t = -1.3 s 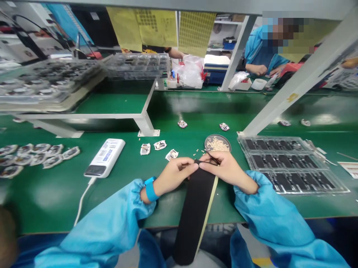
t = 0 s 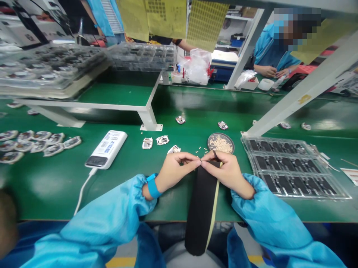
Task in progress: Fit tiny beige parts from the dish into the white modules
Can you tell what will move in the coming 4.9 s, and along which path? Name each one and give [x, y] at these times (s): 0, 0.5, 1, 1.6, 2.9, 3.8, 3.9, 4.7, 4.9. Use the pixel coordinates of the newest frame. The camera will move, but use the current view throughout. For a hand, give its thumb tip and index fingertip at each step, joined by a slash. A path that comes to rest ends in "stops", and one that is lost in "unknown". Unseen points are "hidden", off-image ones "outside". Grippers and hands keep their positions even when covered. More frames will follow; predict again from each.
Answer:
black adhesive sheet with yellow backing: [202, 205] [203, 208] [196, 210] [203, 209] [202, 202] [202, 195] [204, 195] [207, 188] [210, 186]
black tweezers: [215, 156] [215, 155] [213, 157] [214, 157] [218, 150] [227, 143] [227, 142] [236, 139] [242, 135]
left hand: [202, 163]/[200, 162] [200, 161]/[199, 164] [201, 161]/[199, 161] [202, 161]/[199, 164] [203, 164]/[202, 155] [208, 169]/[203, 164] [208, 168]/[205, 164] [209, 172]/[207, 168] [210, 177]/[209, 169]
right hand: [202, 162]/[202, 163] [202, 163]/[202, 163] [200, 164]/[202, 162] [201, 162]/[201, 162] [206, 154]/[205, 155] [213, 147]/[213, 147] [214, 147]/[213, 147] [221, 143]/[221, 143] [226, 140]/[226, 139]

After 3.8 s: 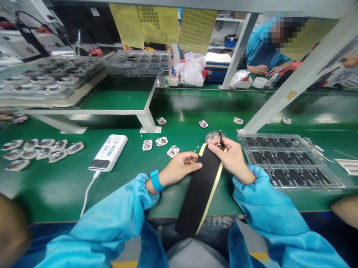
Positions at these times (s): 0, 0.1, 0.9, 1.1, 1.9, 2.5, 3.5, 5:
black adhesive sheet with yellow backing: [200, 190] [203, 190] [205, 183] [208, 181] [215, 172] [219, 170] [230, 154] [238, 145]
black tweezers: [222, 140] [222, 139] [230, 136] [235, 132] [251, 127] [258, 125] [283, 121] [300, 121]
thin black edge strip: [197, 160] [198, 160] [198, 162] [199, 165] [200, 167] [201, 170] [200, 162] [189, 160]
left hand: [205, 166]/[201, 162] [205, 164]/[202, 161] [206, 168]/[204, 165] [207, 173]/[206, 165] [208, 175]/[207, 169] [208, 176]/[208, 171] [206, 166]/[204, 168] [195, 164]/[194, 162]
right hand: [209, 145]/[209, 145] [210, 145]/[209, 145] [216, 140]/[217, 140] [221, 137]/[221, 137] [233, 131]/[234, 130] [240, 130]/[241, 128] [265, 123]/[264, 123] [279, 119]/[279, 118]

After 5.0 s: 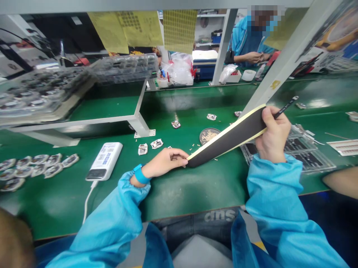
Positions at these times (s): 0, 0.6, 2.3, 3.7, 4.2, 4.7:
black adhesive sheet with yellow backing: [229, 138] [238, 131] outside [292, 267] outside [328, 262]
black tweezers: [284, 109] [293, 108] outside [299, 260] [301, 259] outside
thin black edge strip: [184, 159] [176, 151] [258, 194] hidden hidden hidden
left hand: [190, 162]/[190, 160] [178, 154]/[177, 148] [263, 202]/[259, 199] [251, 198]/[249, 193] [257, 200]/[254, 195] unknown
right hand: [265, 110]/[266, 108] [273, 108]/[273, 107] outside [293, 258]/[282, 258] [295, 257]/[284, 257] [336, 256]/[322, 251]

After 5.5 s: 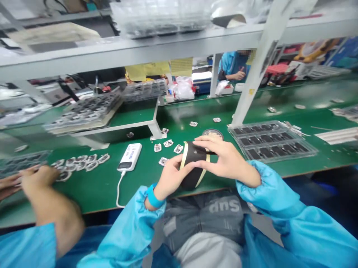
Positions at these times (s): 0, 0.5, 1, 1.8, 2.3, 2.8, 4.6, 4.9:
black adhesive sheet with yellow backing: [194, 164] [192, 132] [197, 154] [195, 152] [199, 146] [199, 163] stops
black tweezers: [253, 163] [206, 127] [207, 140] [206, 138] [213, 134] [203, 149] [199, 155] [200, 155]
white module: [165, 131] [165, 131] [165, 131] hidden hidden hidden hidden [181, 139]
left hand: [196, 163]/[196, 158] [184, 134]/[181, 128] [195, 147]/[194, 148] [193, 145]/[192, 146] [202, 155]/[200, 159] [201, 160]/[197, 152] [151, 142]/[143, 140] [185, 140]/[182, 133]
right hand: [199, 161]/[196, 143] [195, 131]/[196, 134] [196, 146]/[196, 146] [198, 141]/[199, 145] [203, 136]/[203, 138] [199, 150]/[204, 152] [199, 159]/[200, 157] [198, 158]/[200, 158]

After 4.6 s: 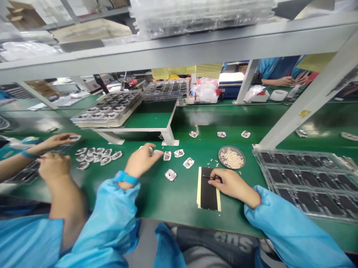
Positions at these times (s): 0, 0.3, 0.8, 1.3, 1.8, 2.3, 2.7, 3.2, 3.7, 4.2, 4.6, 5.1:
black tweezers: [212, 177] [213, 178] [213, 176] [213, 177] [217, 175] [237, 170] [231, 163] [232, 164] [229, 165] [231, 165] [236, 165] [235, 168]
white module: [145, 135] [145, 135] [153, 138] [159, 140] [168, 154] [162, 154] [158, 155] stops
white module: [194, 134] [194, 134] [194, 134] [194, 134] [194, 134] [199, 148] [204, 162] [207, 176] [207, 175] [207, 173] stops
left hand: [162, 150]/[155, 145] [198, 155]/[197, 146] unknown
right hand: [210, 182]/[213, 180] [210, 181]/[212, 180] [211, 182]/[211, 178] [212, 184]/[212, 179] [214, 177]/[213, 178] [228, 172]/[228, 177] [222, 163]/[222, 164] [219, 168]/[222, 168] [217, 167]/[220, 168] [219, 167]/[221, 168] [222, 167]/[225, 167] [221, 171]/[223, 170]

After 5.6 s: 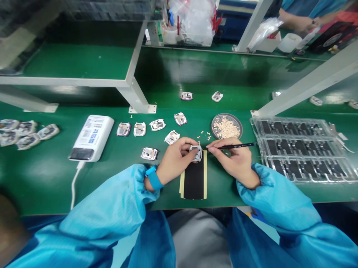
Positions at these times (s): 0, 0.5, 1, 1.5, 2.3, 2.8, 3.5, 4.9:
black tweezers: [232, 147] [225, 152] [230, 150] [229, 152] [252, 147] [354, 162] [354, 112] [217, 143]
right hand: [211, 150]/[215, 148] [207, 153]/[207, 150] [210, 156]/[214, 152] [208, 157]/[211, 153] [254, 139]/[245, 149] [334, 155]/[333, 160] [328, 117]/[331, 117] [203, 149]/[207, 155]

